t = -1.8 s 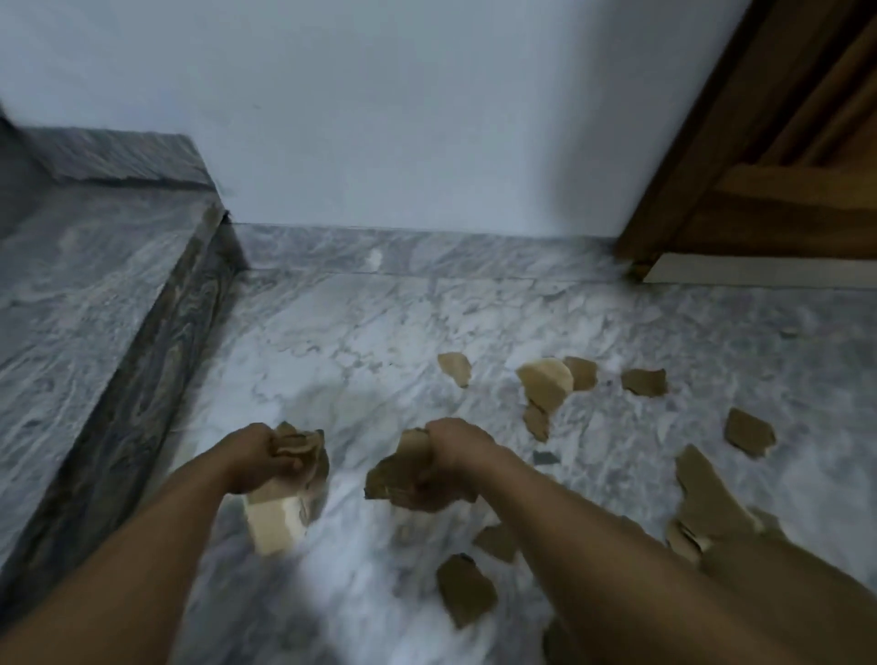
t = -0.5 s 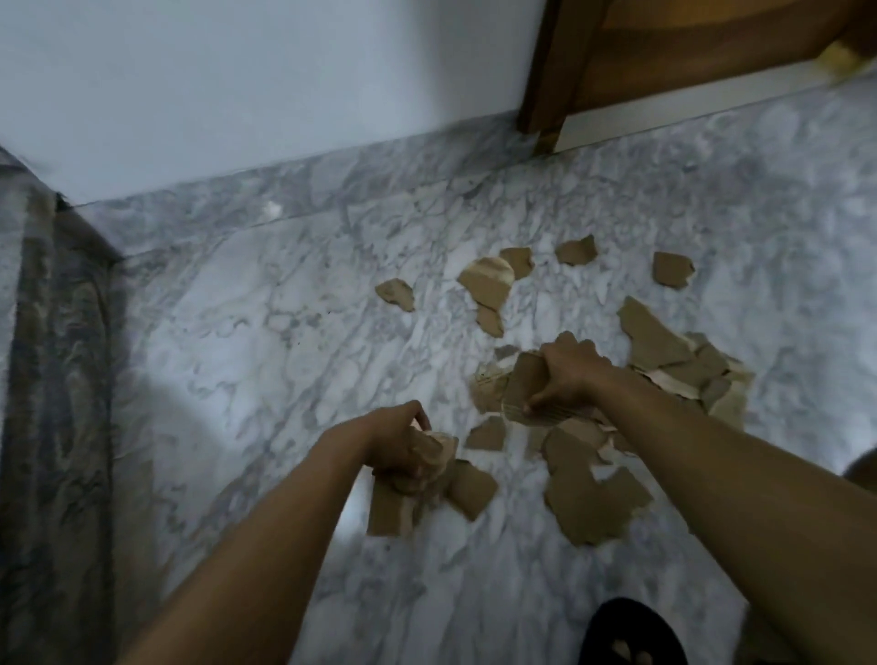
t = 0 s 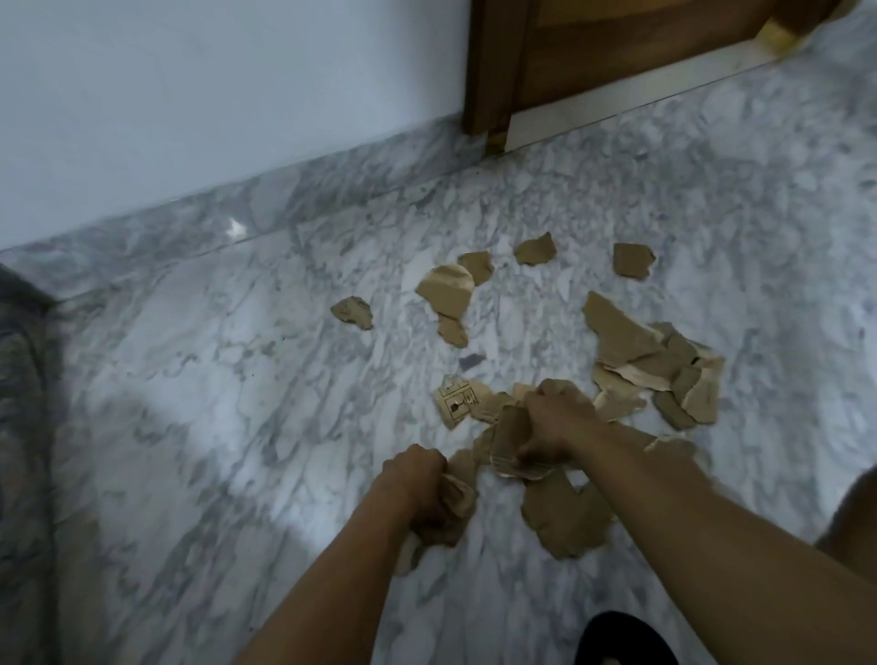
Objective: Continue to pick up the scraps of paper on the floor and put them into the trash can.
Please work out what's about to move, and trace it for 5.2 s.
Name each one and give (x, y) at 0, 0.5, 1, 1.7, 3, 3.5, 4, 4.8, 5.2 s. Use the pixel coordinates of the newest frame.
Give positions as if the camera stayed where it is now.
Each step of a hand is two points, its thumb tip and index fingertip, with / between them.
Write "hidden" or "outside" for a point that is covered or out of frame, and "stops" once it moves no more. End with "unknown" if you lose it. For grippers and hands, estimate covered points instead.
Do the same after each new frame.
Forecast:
bunch of brown cardboard scraps: (444, 505) (362, 452) (357, 462) (364, 358) (426, 379) (526, 404) outside hidden hidden
handful of brown cardboard scraps: (513, 439) (476, 455) (463, 484) (449, 419) (466, 374) (580, 399) outside hidden hidden
left hand: (445, 514)/(439, 478) (379, 446)/(360, 419) (370, 454)/(350, 430) (384, 341)/(354, 316) (423, 348)/(438, 334) (574, 361)/(556, 345) outside unknown
right hand: (512, 460)/(527, 408) (490, 466)/(480, 424) (468, 485)/(453, 449) (456, 415)/(444, 389) (457, 360)/(454, 350) (581, 383)/(592, 374) outside unknown

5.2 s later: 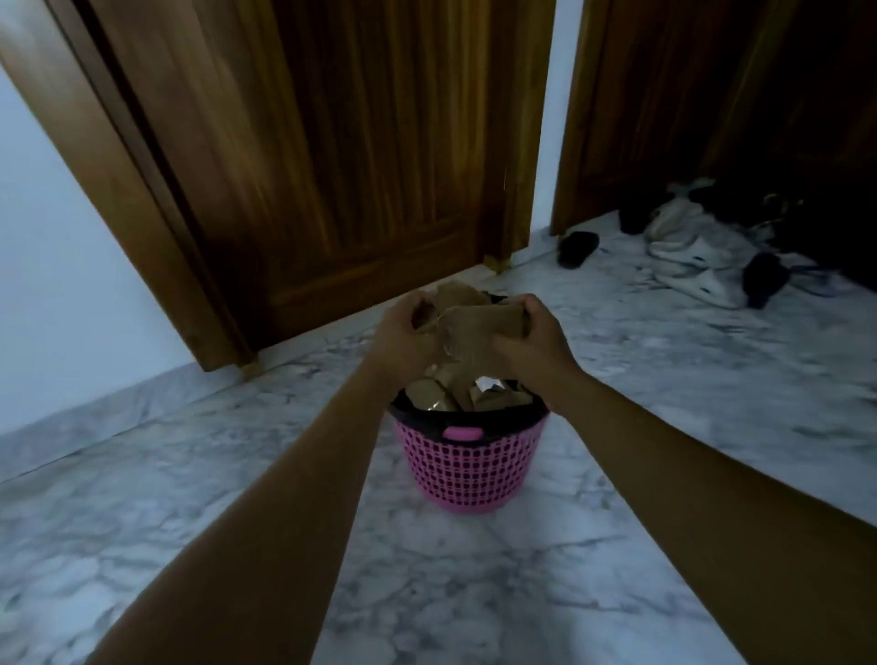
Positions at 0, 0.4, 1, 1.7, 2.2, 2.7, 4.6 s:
bunch of brown cardboard scraps: (441, 329) (453, 382) hidden hidden hidden hidden hidden
handful of brown cardboard scraps: (480, 343) (478, 389) hidden hidden hidden hidden hidden
left hand: (452, 328)/(451, 317) (431, 370)/(427, 346) outside unknown
right hand: (484, 337)/(492, 311) (525, 366)/(514, 333) outside/(72, 642) unknown

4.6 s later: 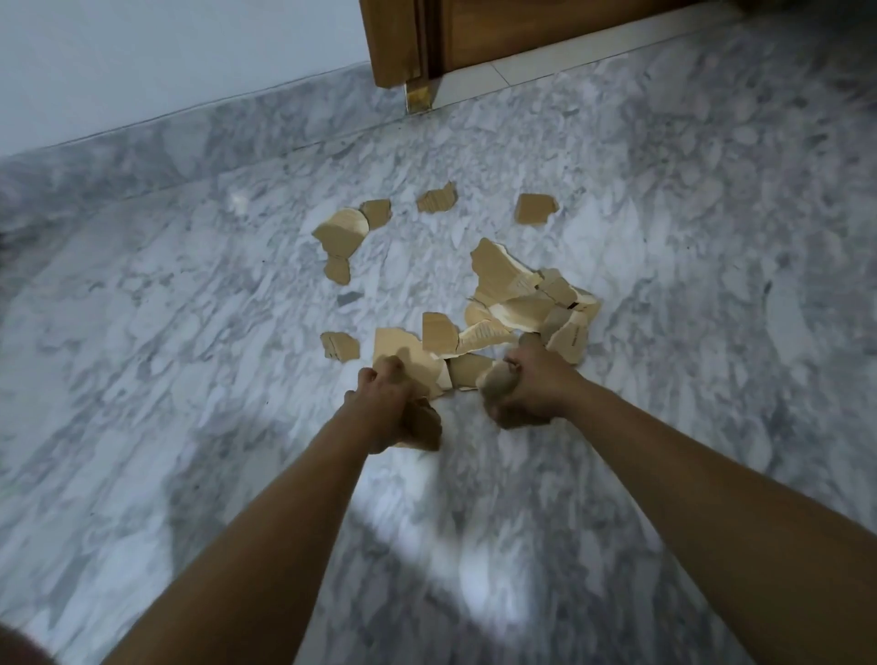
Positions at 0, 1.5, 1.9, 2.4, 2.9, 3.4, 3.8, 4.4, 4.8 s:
thick stack of torn cardboard scraps: (415, 415) (346, 366) (341, 373) (339, 394) (420, 392) (419, 404) (493, 355) (512, 336) (427, 433)
bundle of torn cardboard scraps: (504, 391) (438, 337) (409, 351) (467, 312) (464, 372) (551, 353) (552, 353) (606, 368) (551, 383)
left hand: (403, 435)/(422, 390) (344, 384)/(337, 342) (351, 388)/(336, 353) (335, 420)/(322, 403) (416, 402)/(412, 369) (410, 426)/(400, 410) (487, 385)/(469, 358) (487, 365)/(472, 329) (396, 438)/(403, 404)
right hand: (495, 410)/(503, 382) (442, 347)/(448, 334) (422, 352)/(423, 336) (448, 334)/(461, 314) (465, 389)/(465, 358) (539, 381)/(550, 375) (556, 360)/(565, 331) (591, 373)/(609, 368) (544, 408)/(554, 368)

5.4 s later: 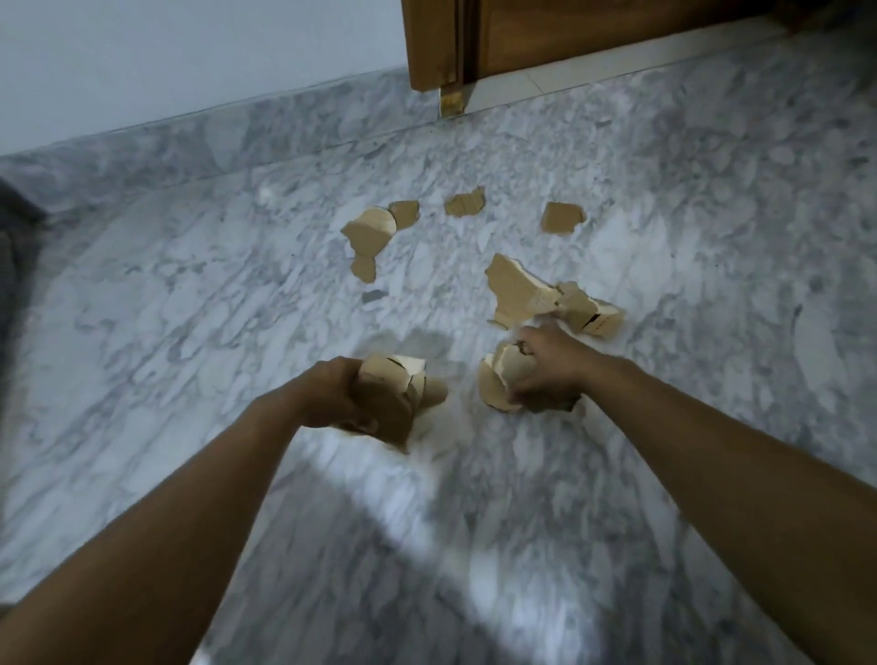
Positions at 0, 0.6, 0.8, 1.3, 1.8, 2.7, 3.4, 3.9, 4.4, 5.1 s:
thick stack of torn cardboard scraps: (393, 399) (423, 452) (423, 446) (447, 342) (513, 304) (490, 269) (482, 279) (552, 266) outside hidden
bundle of torn cardboard scraps: (510, 374) (504, 386) (506, 392) (567, 385) (565, 391) (574, 293) (560, 332) (647, 292) outside hidden
left hand: (374, 431)/(381, 388) (393, 461)/(411, 415) (388, 450)/(388, 432) (437, 379)/(441, 357) (492, 320)/(493, 303) (465, 283)/(486, 265) (485, 271)/(483, 272) (555, 246)/(542, 236) outside unknown
right hand: (507, 401)/(514, 348) (506, 407)/(521, 359) (510, 411)/(520, 370) (568, 407)/(582, 362) (582, 411)/(575, 368) (565, 285)/(588, 301) (561, 315)/(576, 325) (638, 270)/(637, 278) outside unknown

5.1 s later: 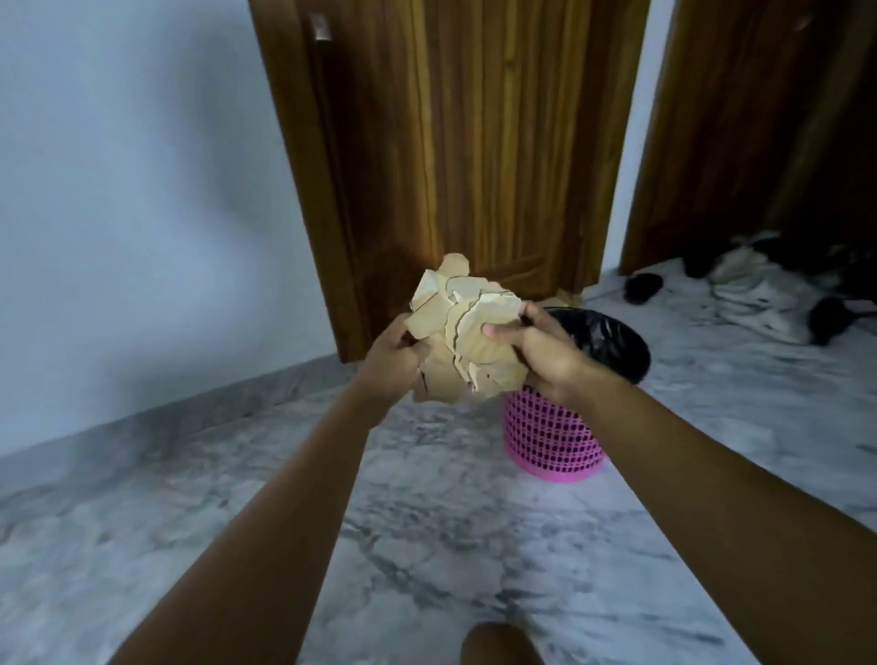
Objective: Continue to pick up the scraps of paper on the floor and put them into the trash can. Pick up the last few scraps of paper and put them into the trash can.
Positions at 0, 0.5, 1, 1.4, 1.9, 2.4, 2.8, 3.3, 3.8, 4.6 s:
thick stack of torn cardboard scraps: (438, 329) (555, 336) hidden hidden hidden hidden hidden hidden hidden hidden
bundle of torn cardboard scraps: (489, 337) (584, 335) hidden hidden hidden hidden hidden hidden hidden hidden
left hand: (429, 341)/(431, 320) (543, 331)/(546, 311) (495, 333)/(493, 318) (40, 533)/(40, 491) unknown
right hand: (480, 332)/(487, 312) (583, 341)/(586, 314) (550, 347)/(535, 330) (185, 489)/(171, 468) unknown

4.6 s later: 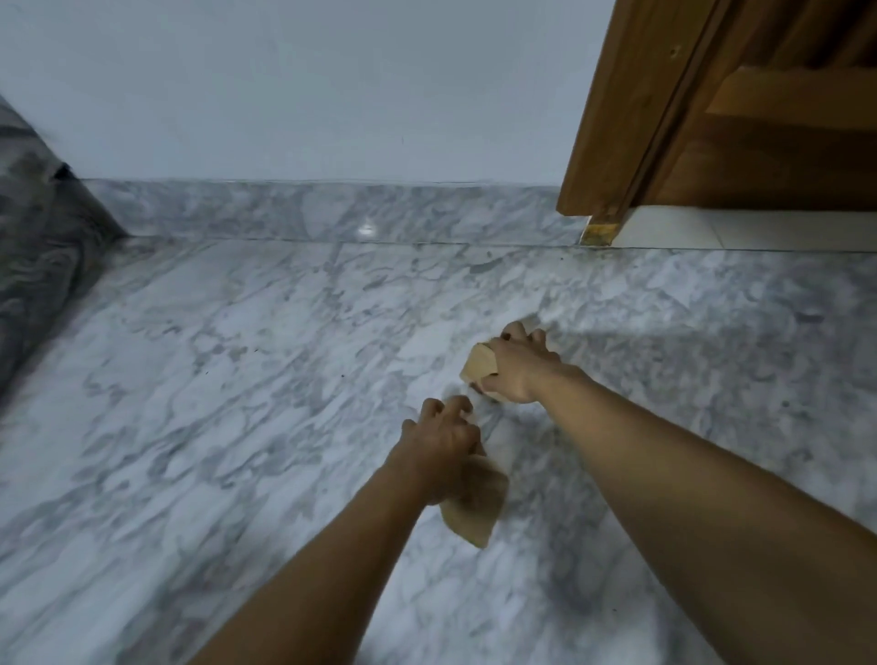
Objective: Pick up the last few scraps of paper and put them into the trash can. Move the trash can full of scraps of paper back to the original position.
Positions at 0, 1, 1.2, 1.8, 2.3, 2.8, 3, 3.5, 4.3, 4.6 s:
square cardboard scrap: (480, 363) (640, 429) outside hidden hidden hidden hidden hidden hidden hidden
large rounded cardboard scrap: (474, 499) (565, 425) (750, 509) hidden hidden hidden hidden hidden hidden hidden
left hand: (465, 484)/(474, 449) (593, 421)/(589, 424) (846, 541)/(828, 528) unknown
right hand: (478, 380)/(491, 346) (628, 427)/(620, 410) outside unknown

